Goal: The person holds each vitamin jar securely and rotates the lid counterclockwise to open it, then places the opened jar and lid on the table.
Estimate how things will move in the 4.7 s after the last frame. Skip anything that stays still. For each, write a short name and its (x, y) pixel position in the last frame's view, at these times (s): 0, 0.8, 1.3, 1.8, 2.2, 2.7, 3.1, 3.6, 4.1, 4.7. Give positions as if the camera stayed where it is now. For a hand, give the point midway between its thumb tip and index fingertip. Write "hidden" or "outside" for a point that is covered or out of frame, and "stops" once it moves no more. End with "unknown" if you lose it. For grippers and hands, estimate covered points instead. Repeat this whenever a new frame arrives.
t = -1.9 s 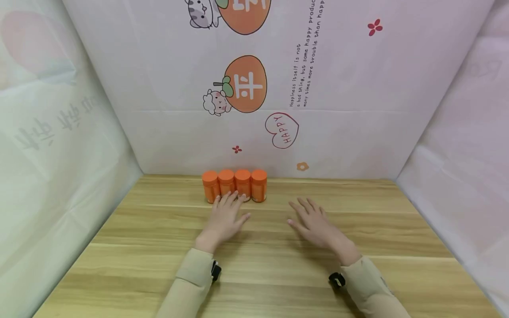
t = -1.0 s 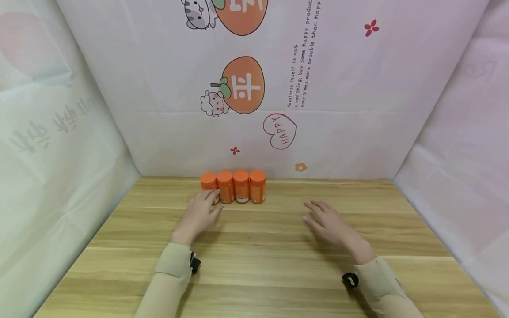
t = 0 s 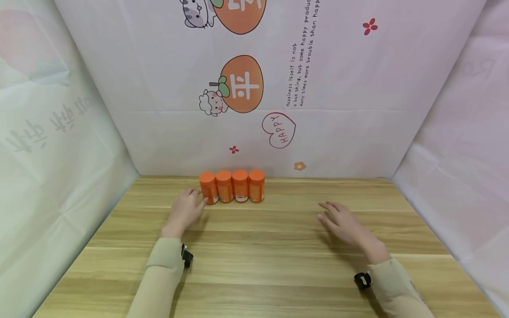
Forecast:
orange vitamin jar: (209, 190) (209, 190) (209, 189) (209, 188) (209, 189) (209, 191) (208, 193) (210, 196) (212, 198) (222, 198)
orange jar lid: (207, 178) (207, 178) (207, 177) (206, 177) (207, 178) (206, 179) (207, 181) (210, 183) (213, 184) (228, 187)
left hand: (209, 196) (209, 189) (213, 189) (214, 189) (214, 189) (213, 190) (214, 192) (215, 196) (219, 198) (229, 199)
right hand: (324, 209) (333, 208) (335, 209) unknown

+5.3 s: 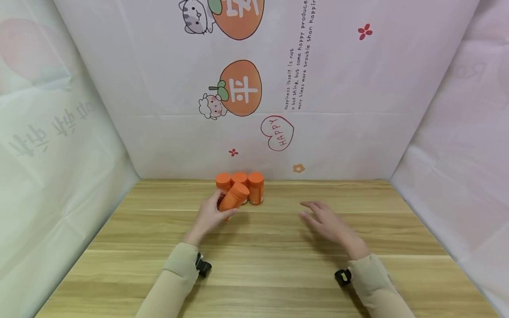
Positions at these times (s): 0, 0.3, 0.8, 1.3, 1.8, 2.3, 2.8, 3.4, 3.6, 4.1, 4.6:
orange vitamin jar: (232, 201) (238, 202) (247, 205) (254, 208) (260, 212) (263, 215) (266, 218) (267, 219) stops
orange jar lid: (241, 191) (248, 193) (257, 197) (265, 201) (271, 206) (276, 210) (279, 212) (280, 214) stops
left hand: (239, 204) (245, 206) (253, 208) (260, 211) (266, 215) (269, 218) (272, 220) (272, 223) stops
right hand: (306, 207) (302, 207) (296, 206) (292, 206) (288, 206) (283, 206) (280, 208) (279, 212) stops

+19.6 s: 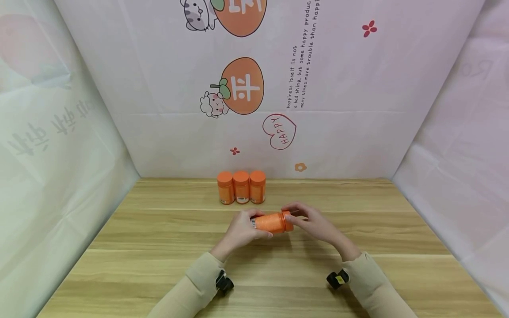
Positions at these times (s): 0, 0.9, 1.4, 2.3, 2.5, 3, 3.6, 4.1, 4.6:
orange vitamin jar: (269, 223) (269, 224) (269, 224) (268, 224) (268, 223) (268, 221) (266, 218) (262, 214) (255, 213)
orange jar lid: (288, 221) (289, 222) (288, 220) (289, 219) (289, 219) (291, 217) (292, 218) (295, 218) (300, 216)
left hand: (276, 226) (275, 226) (275, 226) (275, 226) (275, 226) (274, 224) (272, 220) (268, 217) (262, 215)
right hand: (289, 214) (289, 219) (288, 219) (290, 220) (290, 220) (293, 219) (293, 217) (296, 218) (301, 217)

